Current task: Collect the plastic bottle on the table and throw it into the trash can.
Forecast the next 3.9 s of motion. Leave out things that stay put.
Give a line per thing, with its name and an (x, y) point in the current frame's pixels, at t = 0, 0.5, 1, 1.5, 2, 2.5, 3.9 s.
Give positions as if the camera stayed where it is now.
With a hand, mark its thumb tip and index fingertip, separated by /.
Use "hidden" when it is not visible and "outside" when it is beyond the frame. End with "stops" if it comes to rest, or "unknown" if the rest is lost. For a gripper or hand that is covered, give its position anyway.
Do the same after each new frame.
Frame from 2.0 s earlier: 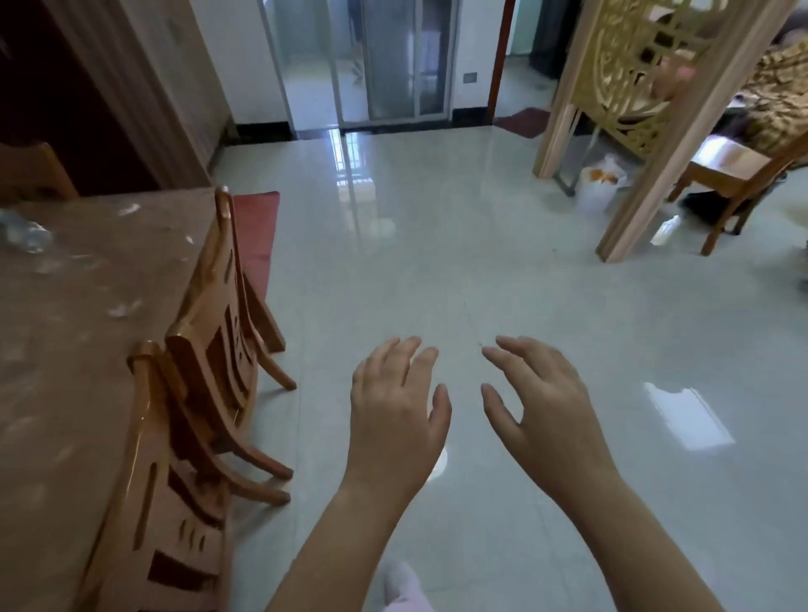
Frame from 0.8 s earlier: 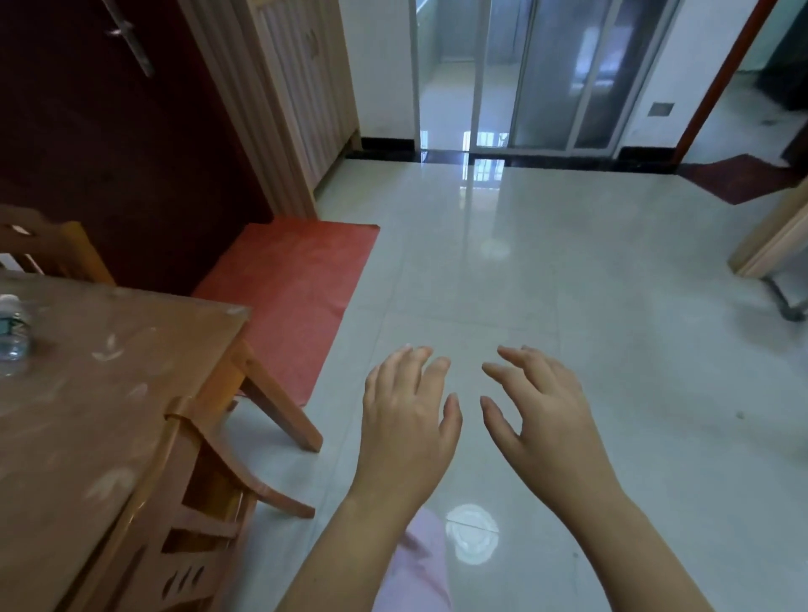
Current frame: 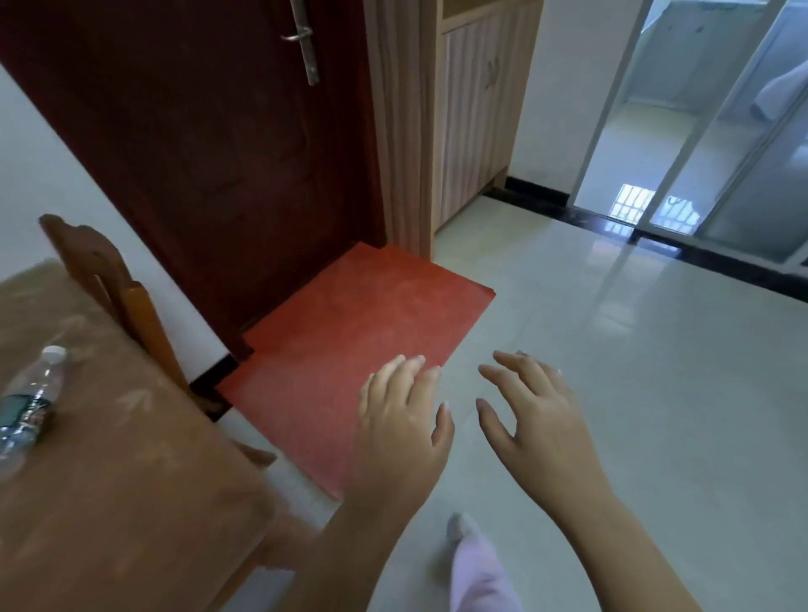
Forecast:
left hand: (439, 401)/(432, 373) (377, 226)/(365, 221) (247, 169)/(235, 168) (149, 167)/(136, 173) (62, 172)/(42, 183) outside outside
right hand: (485, 396)/(484, 371) (421, 221)/(414, 210) (272, 159)/(269, 158) (171, 158)/(162, 160) (74, 145)/(60, 154) outside outside

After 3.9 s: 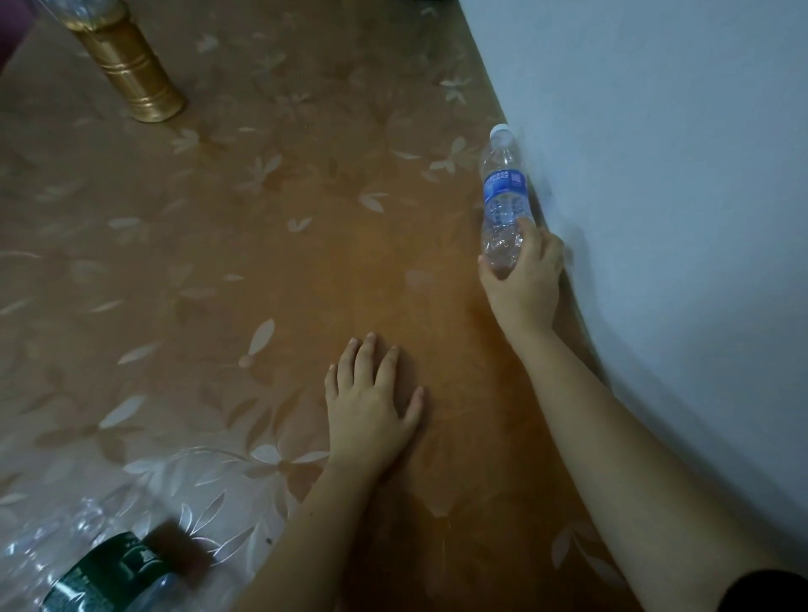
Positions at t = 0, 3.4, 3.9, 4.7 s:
clear plastic bottle with green label: (98, 575) hidden hidden outside

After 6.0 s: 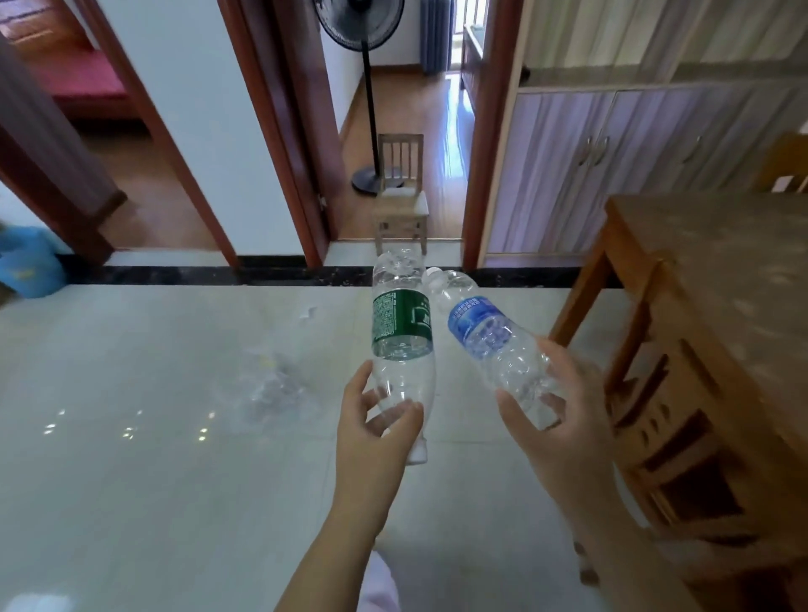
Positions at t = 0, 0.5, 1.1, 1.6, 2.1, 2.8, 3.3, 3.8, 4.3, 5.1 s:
clear plastic bottle with green label: (403, 343) (353, 185) (476, 95) (521, 78) (569, 51) (713, 46) outside outside outside outside
clear plastic bottle with blue label: (490, 338) (402, 183) (504, 108) (545, 79) (584, 61) (731, 49) outside outside outside outside
left hand: (415, 401)/(375, 356) (358, 221)/(339, 192) (471, 126)/(466, 97) (514, 96)/(510, 83) (556, 73)/(559, 51) (690, 67)/(703, 50) (793, 49)/(804, 38) outside outside outside
right hand: (497, 393)/(534, 342) (399, 215)/(426, 178) (492, 123)/(520, 102) (535, 99)/(557, 70) (571, 76)/(595, 54) (715, 59)/(749, 47) outside outside outside outside

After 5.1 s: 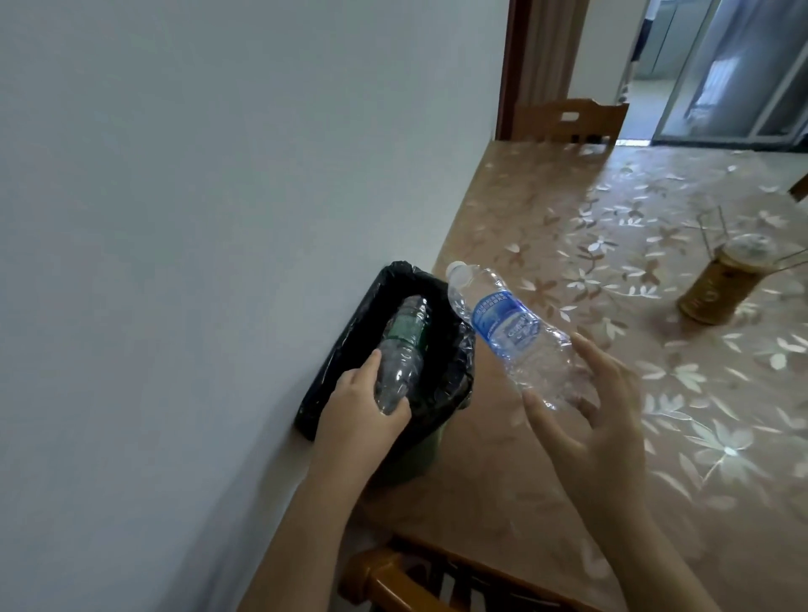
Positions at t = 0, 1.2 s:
clear plastic bottle with blue label: (520, 338) (407, 358)
left hand: (405, 392)/(376, 337) (333, 436)/(322, 402)
right hand: (526, 393)/(569, 332) (393, 382)/(410, 327)

